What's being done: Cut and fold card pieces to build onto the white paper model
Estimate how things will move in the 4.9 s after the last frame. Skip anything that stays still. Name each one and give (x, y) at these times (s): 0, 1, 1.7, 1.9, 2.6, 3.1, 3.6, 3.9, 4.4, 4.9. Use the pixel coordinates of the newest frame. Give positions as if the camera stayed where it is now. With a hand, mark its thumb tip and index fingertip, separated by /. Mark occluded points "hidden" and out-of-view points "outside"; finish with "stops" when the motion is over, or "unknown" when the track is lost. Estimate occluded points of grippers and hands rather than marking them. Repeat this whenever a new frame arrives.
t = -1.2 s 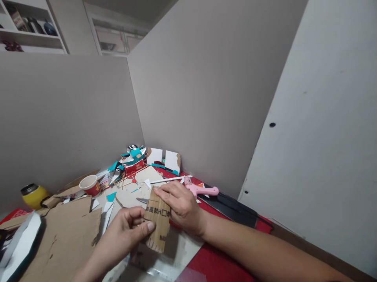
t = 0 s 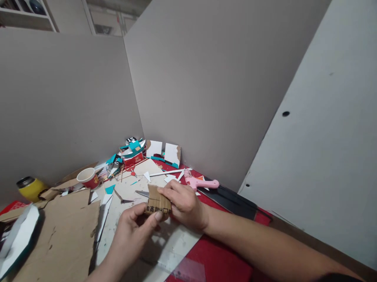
small printed brown cardboard strip: (158, 203) (161, 204) (162, 204) (159, 209) (152, 202) (146, 207) (152, 218) (160, 234) (150, 225) (152, 217)
left hand: (163, 214)/(163, 221) (159, 212)/(162, 221) (158, 211)/(159, 222) (156, 210)/(155, 225) (144, 215)/(142, 182) (137, 211)/(137, 181) (151, 224)/(146, 193) (161, 228)/(163, 205) (147, 219)/(150, 196) (149, 216)/(151, 192)
right hand: (167, 197)/(156, 191) (168, 200)/(160, 192) (170, 200)/(159, 191) (170, 202)/(156, 192) (166, 206)/(152, 178) (157, 226)/(154, 202) (165, 230)/(163, 222) (178, 251)/(181, 242) (165, 237)/(169, 236) (169, 228)/(167, 225)

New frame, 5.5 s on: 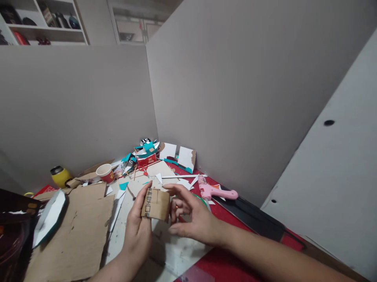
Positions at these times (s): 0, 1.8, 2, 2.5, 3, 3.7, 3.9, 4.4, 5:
small printed brown cardboard strip: (157, 204) (166, 186) (167, 183) (157, 197) (149, 214) (158, 207) (158, 209) (157, 214) (156, 217)
white paper boat model: (50, 219) hidden (69, 202) (161, 238) (162, 244) stops
right hand: (168, 235)/(164, 193) (173, 202)/(172, 173) (173, 200)/(172, 172) (170, 214)/(162, 185) (164, 227)/(153, 200) (165, 226)/(158, 200) (163, 226)/(157, 202) (163, 228)/(156, 206) (163, 232)/(155, 209)

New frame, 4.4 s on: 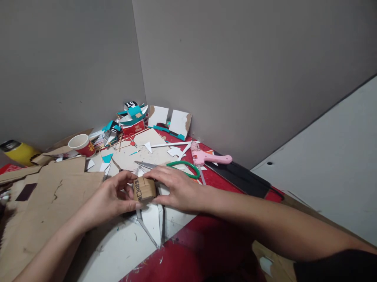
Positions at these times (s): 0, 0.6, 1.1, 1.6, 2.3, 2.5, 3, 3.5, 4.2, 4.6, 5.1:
small printed brown cardboard strip: (144, 189) (144, 192) (144, 196) (145, 197) (145, 192) (145, 190) (143, 190) (139, 187) (146, 177) (145, 176) (148, 186)
white paper boat model: (151, 213) (151, 213) (151, 213) (151, 219) (148, 219) (146, 217) (144, 215) (138, 216) (170, 223) stops
left hand: (144, 204)/(139, 183) (143, 207)/(137, 190) (132, 204)/(133, 179) (133, 212)/(140, 177) (137, 201)/(136, 170) (137, 198)/(133, 168) (136, 195)/(138, 167) (133, 190)/(134, 162) (130, 185)/(126, 161) (142, 197)/(128, 168) (140, 200)/(131, 170)
right hand: (151, 202)/(142, 181) (151, 206)/(142, 184) (154, 208)/(144, 188) (152, 208)/(144, 189) (152, 208)/(144, 187) (151, 208)/(145, 186) (150, 207)/(145, 185) (151, 201)/(144, 183) (156, 169)/(158, 170) (157, 172)/(157, 165) (155, 203)/(143, 170)

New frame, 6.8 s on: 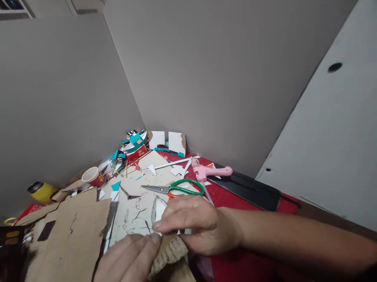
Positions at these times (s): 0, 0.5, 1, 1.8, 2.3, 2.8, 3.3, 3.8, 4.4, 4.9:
small printed brown cardboard strip: (171, 257) (172, 267) (167, 260) (159, 251) (169, 255) (163, 253) (127, 224) (96, 238) (78, 270) (90, 273)
scissors with green and orange handles: (170, 190) (170, 190) (170, 190) (170, 190) (170, 190) (170, 190) (169, 193) (177, 183) (173, 216) (175, 224)
right hand: (175, 244)/(154, 232) (172, 249)/(161, 256) (169, 234)/(174, 249) (174, 229)/(160, 224) (164, 237)/(164, 237) (162, 226)/(161, 228) (191, 200)/(183, 198) (180, 193)/(185, 190) (179, 235)/(187, 228) (186, 240)/(197, 230)

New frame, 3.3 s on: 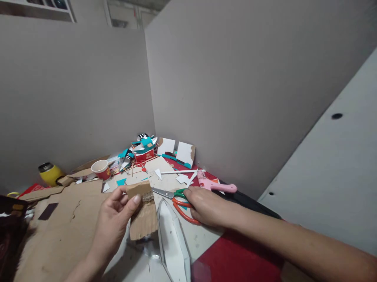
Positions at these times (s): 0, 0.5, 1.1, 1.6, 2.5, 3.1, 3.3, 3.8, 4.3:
small printed brown cardboard strip: (143, 211) (119, 217) (101, 241) (105, 249) (127, 202) (127, 197) (125, 195) (129, 198) (129, 197)
scissors with green and orange handles: (174, 196) (188, 186) (183, 215) (183, 224) (179, 208) (176, 199) (183, 195) (178, 198) (179, 202)
left hand: (140, 194)/(137, 190) (122, 195)/(126, 197) (115, 218)/(116, 229) (119, 227)/(112, 239) (121, 206)/(120, 208) (126, 197)/(123, 208) (125, 192)/(120, 199) (130, 196)/(131, 200) (130, 198)/(130, 199)
right hand: (196, 206)/(188, 204) (189, 196)/(193, 195) (187, 233)/(195, 227) (192, 239)/(204, 232) (187, 221)/(198, 216) (186, 209)/(194, 202) (191, 206)/(200, 198) (186, 207)/(200, 197) (189, 214)/(203, 207)

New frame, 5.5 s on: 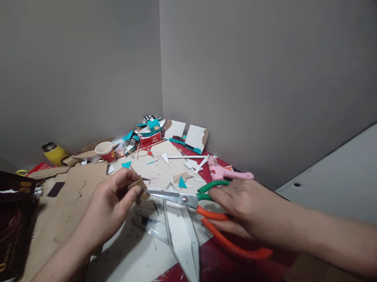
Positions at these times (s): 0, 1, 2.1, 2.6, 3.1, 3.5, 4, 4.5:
small printed brown cardboard strip: (140, 190) (140, 191) (130, 169) (134, 172) (138, 172) (140, 172) (141, 173) (143, 182)
scissors with green and orange handles: (194, 201) (193, 203) (194, 214) (195, 216) (196, 214) (194, 211) (194, 209) (199, 210)
left hand: (140, 186)/(141, 188) (140, 188)/(143, 185) (131, 182)/(120, 183) (135, 185)/(124, 185) (140, 188)/(130, 190) (143, 188)/(134, 183) (143, 188)/(133, 177) (139, 184)/(143, 176)
right hand: (205, 215)/(219, 210) (201, 215)/(218, 214) (205, 245)/(223, 250) (208, 248)/(224, 249) (210, 246)/(229, 251) (202, 237)/(216, 235) (199, 227)/(214, 227) (208, 227)/(224, 226)

